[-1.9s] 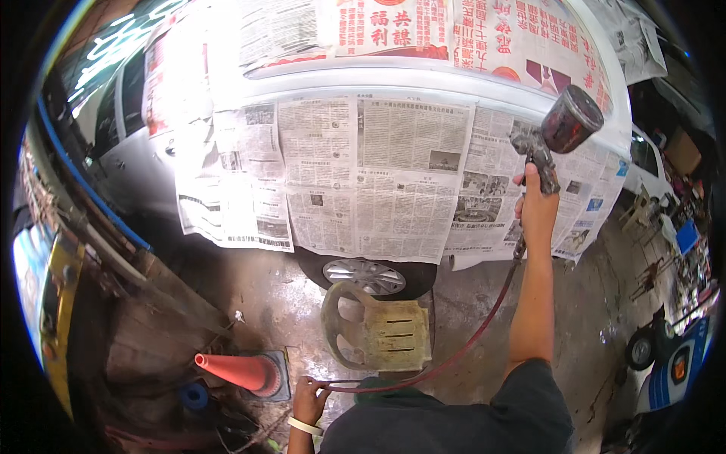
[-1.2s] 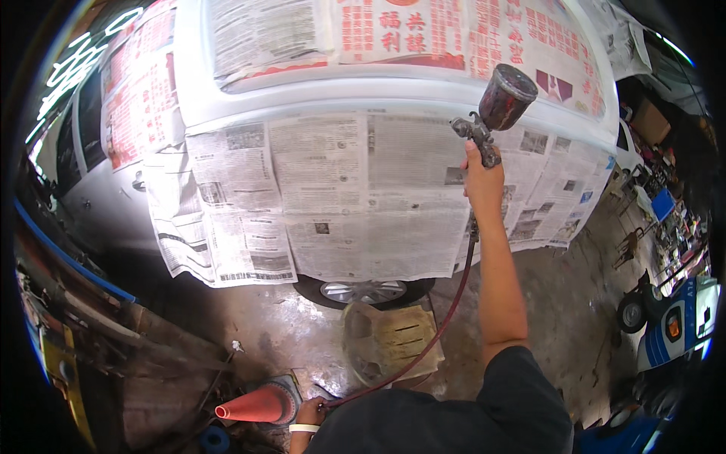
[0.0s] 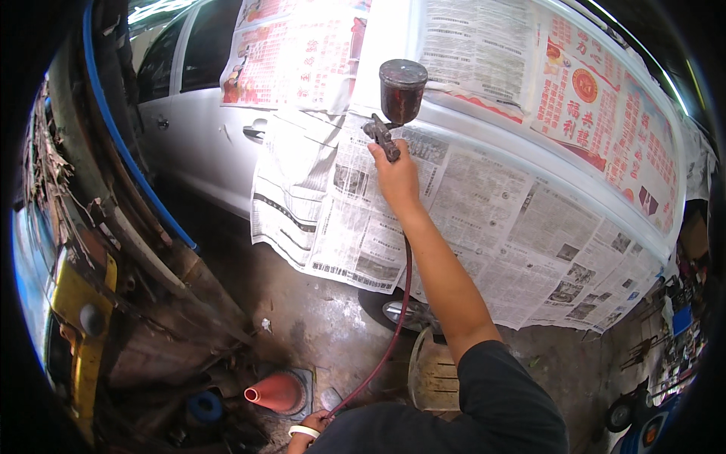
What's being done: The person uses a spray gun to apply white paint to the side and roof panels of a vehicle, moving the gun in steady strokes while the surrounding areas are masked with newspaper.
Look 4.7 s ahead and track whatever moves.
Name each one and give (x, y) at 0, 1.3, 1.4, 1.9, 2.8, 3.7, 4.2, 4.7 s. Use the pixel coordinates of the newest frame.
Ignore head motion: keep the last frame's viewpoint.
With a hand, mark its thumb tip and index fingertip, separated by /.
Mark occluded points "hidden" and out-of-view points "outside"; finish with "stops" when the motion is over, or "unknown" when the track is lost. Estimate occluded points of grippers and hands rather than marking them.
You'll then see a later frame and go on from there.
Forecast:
metal spray gun with paint cup: (388, 123) (628, 246) (633, 250) (650, 261) (650, 203) (525, 107) (493, 85) (616, 180)
red air hose: (395, 338) (484, 380) (492, 379) (510, 368) (531, 375) (504, 342) (506, 328) (536, 379)
left hand: (330, 420)/(333, 418) (374, 399)/(375, 397) (379, 398)/(381, 396) (392, 397)/(394, 396) (391, 399)/(395, 394) (357, 400)/(361, 396) (354, 401)/(358, 397) (384, 396)/(388, 393)
right hand: (374, 145)/(388, 151) (614, 253)/(612, 260) (621, 258)/(616, 266) (637, 263)/(632, 270) (642, 203)/(638, 214) (519, 113)/(522, 129) (487, 93)/(492, 114) (611, 186)/(611, 198)

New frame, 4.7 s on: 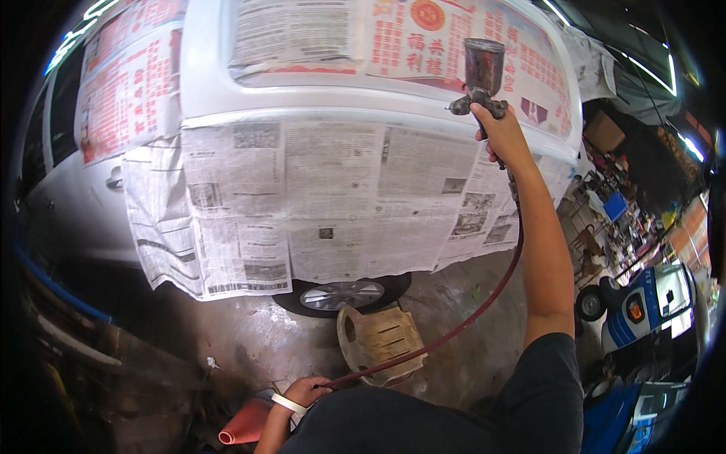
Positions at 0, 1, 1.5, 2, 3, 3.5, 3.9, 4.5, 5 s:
metal spray gun with paint cup: (480, 98) (379, 265) (281, 317) (303, 342) (159, 206) (150, 116) (137, 120) (158, 118) (136, 99)
red air hose: (472, 319) hidden hidden hidden (210, 365) (245, 337) (234, 332) (228, 331) (213, 314)
left hand: (329, 391)/(332, 386) (369, 356)/(348, 297) (284, 351)/(256, 316) (289, 367)/(279, 337) (163, 222)/(173, 223) (145, 121)/(153, 135) (135, 130)/(137, 141) (157, 125)/(160, 139) (134, 109)/(136, 119)
right hand: (475, 105)/(480, 118) (369, 305)/(368, 288) (275, 383)/(277, 326) (284, 364)/(283, 355) (343, 365)/(343, 355) (409, 365)/(409, 361) (415, 362)/(416, 360) (405, 362)/(406, 362) (404, 367)/(405, 365)

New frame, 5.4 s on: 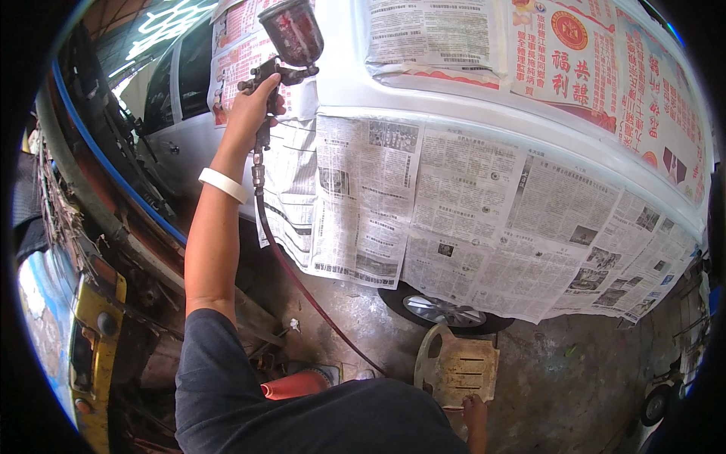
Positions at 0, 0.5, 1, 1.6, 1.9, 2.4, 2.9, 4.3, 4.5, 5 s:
metal spray gun with paint cup: (279, 69) (276, 46) (279, 27) (259, 16) (274, 5) outside outside outside outside outside
red air hose: (302, 287) (301, 279) (300, 271) (302, 250) (300, 248) (304, 226) (303, 208) (312, 147) (312, 141) (322, 132)
left hand: (277, 77)/(279, 89) (273, 51)/(276, 61) (276, 28)/(280, 40) (262, 15)/(265, 25) (276, 6)/(277, 19) outside outside outside outside outside

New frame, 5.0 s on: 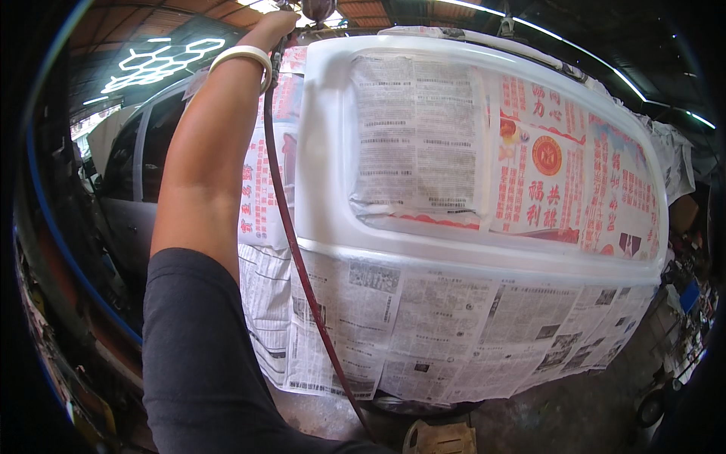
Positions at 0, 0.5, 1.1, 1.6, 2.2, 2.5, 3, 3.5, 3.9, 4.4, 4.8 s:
metal spray gun with paint cup: (302, 11) (371, 9) (486, 26) (431, 19) (338, 18) (330, 18) (291, 55) (299, 93) (301, 134) (476, 420) outside
red air hose: (299, 263) (309, 267) (387, 245) (346, 261) (298, 283) (296, 281) (270, 307) (251, 360) (273, 389) (341, 453) outside
left hand: (302, 13)/(298, 24) (388, 3)/(378, 12) (494, 9)/(499, 26) (427, 8)/(422, 17) (334, 11)/(329, 23) (323, 5)/(325, 19) (294, 47)/(287, 62) (297, 87)/(291, 103) (300, 140)/(298, 153) (462, 439)/(462, 402) outside
right hand: outside outside outside outside outside outside outside outside (457, 448)/(459, 441) (409, 443)/(440, 416) outside

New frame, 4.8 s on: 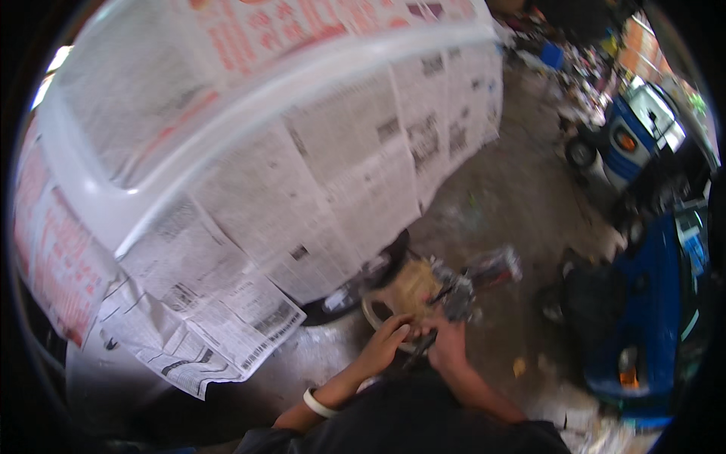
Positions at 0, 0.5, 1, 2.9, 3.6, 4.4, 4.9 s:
metal spray gun with paint cup: (463, 291) (521, 291) (538, 239) (665, 179) (632, 115) outside outside
red air hose: (372, 391) (451, 368) (500, 311) (568, 278) (545, 265) (532, 167) (510, 97)
left hand: (411, 330)/(415, 316) (467, 344)/(473, 347) (508, 297)/(510, 295) (494, 291)/(487, 292) (452, 277)/(448, 282) (509, 170)/(502, 168) (488, 195)/(479, 198)
right hand: (428, 318)/(431, 301) (507, 304)/(501, 291) (536, 249)/(519, 243) (663, 189)/(652, 193) (639, 123)/(625, 131) outside outside

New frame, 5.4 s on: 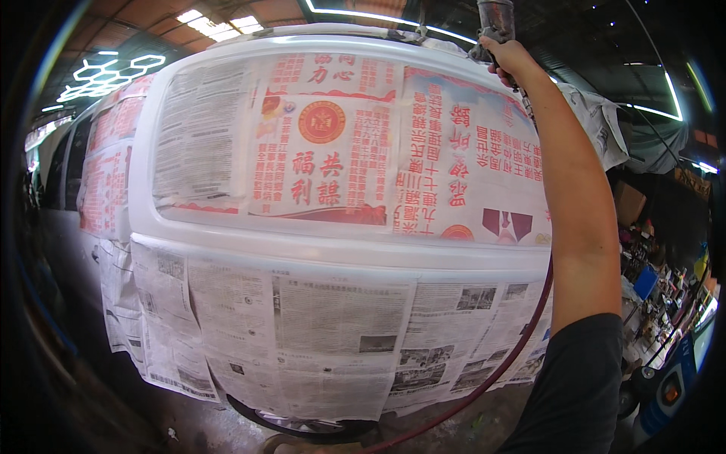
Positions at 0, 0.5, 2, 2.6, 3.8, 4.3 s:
metal spray gun with paint cup: (490, 36) (387, 10) outside outside (540, 37) (576, 84)
red air hose: (499, 372) (455, 360) (408, 362) (445, 361) (536, 373) (545, 396)
right hand: (481, 36)/(492, 61) (377, 11)/(396, 36) outside/(273, 7) outside (536, 34)/(540, 53) (567, 74)/(570, 98)

